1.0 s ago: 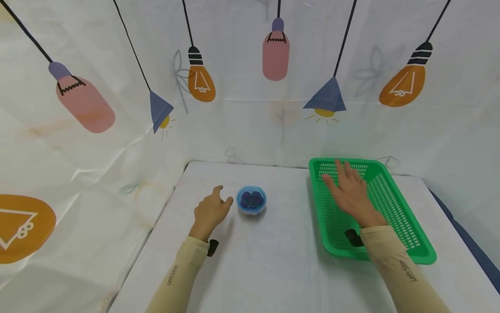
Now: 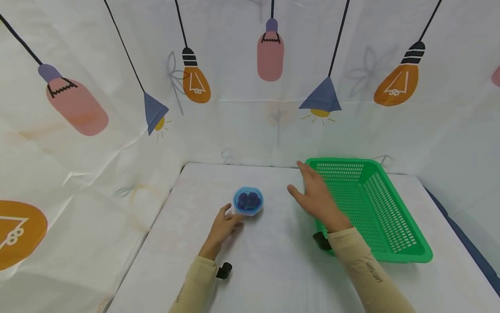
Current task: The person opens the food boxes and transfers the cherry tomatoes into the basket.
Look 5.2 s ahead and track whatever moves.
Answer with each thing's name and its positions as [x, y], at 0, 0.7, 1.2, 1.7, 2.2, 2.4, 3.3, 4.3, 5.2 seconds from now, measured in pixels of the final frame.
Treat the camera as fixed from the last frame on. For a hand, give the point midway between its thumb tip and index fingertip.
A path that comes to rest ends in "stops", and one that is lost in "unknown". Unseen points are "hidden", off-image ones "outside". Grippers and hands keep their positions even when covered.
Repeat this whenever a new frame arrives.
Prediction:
blue plastic lid: [248, 199] [248, 199] [248, 199] [248, 200] [247, 199] [247, 199] [247, 198] [251, 183] [259, 174]
right hand: [295, 176] [257, 209] [252, 214] [252, 215] [251, 215] [249, 214] [249, 212] [261, 185] [273, 178]

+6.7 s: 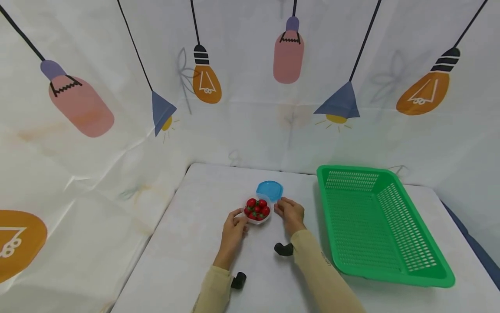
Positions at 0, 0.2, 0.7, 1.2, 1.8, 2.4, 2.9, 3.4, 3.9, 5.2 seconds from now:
red cherry tomato: hidden hidden hidden hidden hidden hidden [252, 205] [251, 205] [252, 204] [260, 177]
right hand: [282, 201] [283, 201] [281, 198] [272, 190] [258, 196] [253, 205] [252, 207] [250, 207] [251, 207] [258, 180]

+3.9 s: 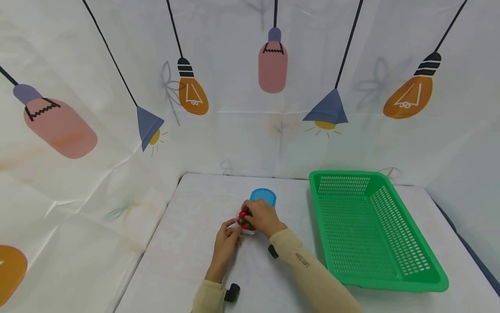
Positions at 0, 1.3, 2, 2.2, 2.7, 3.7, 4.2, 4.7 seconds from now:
red cherry tomato: [245, 213] [251, 186] [288, 162] [296, 161] [325, 164] [325, 192] [324, 196] [326, 198]
right hand: [243, 216] [249, 189] [288, 163] [297, 161] [326, 165] [327, 195] [325, 200] [328, 196]

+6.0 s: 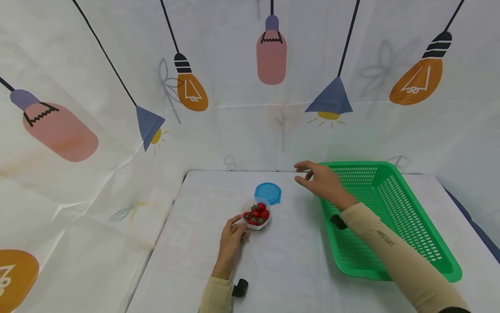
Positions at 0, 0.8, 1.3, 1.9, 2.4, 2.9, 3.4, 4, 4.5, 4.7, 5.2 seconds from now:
red cherry tomato: hidden hidden hidden hidden hidden [250, 217] [249, 216] [249, 208] [256, 194] [263, 188] [284, 171]
right hand: [297, 174] [257, 208] [253, 222] [251, 224] [250, 224] [251, 226] [250, 221] [249, 211] [257, 198] [263, 192] [285, 174]

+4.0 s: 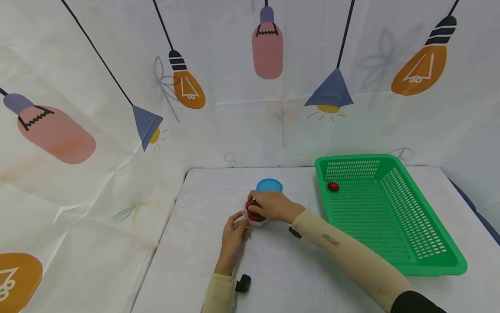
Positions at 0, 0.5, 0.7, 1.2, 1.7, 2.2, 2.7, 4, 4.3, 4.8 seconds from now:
red cherry tomato: [249, 205] [256, 191] [263, 185] [284, 168] [315, 159] [335, 163] [340, 174] [342, 184] stops
right hand: [250, 208] [257, 195] [263, 189] [285, 170] [318, 160] [339, 165] [342, 177] [343, 174] [330, 168] [307, 169]

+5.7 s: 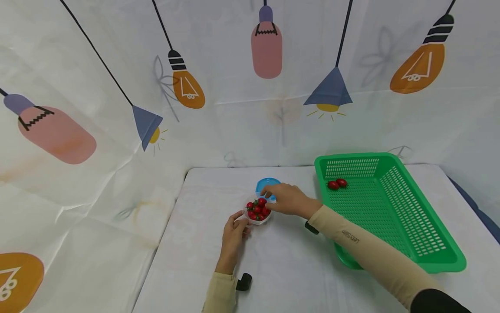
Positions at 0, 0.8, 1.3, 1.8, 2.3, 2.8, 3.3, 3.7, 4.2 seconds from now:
red cherry tomato: [266, 210] [265, 208] [265, 208] [264, 207] [265, 207] [264, 202] [265, 196] [276, 184] [294, 169]
right hand: [265, 203] [263, 214] [263, 217] [263, 218] [261, 216] [260, 209] [266, 199] [276, 186] [295, 173]

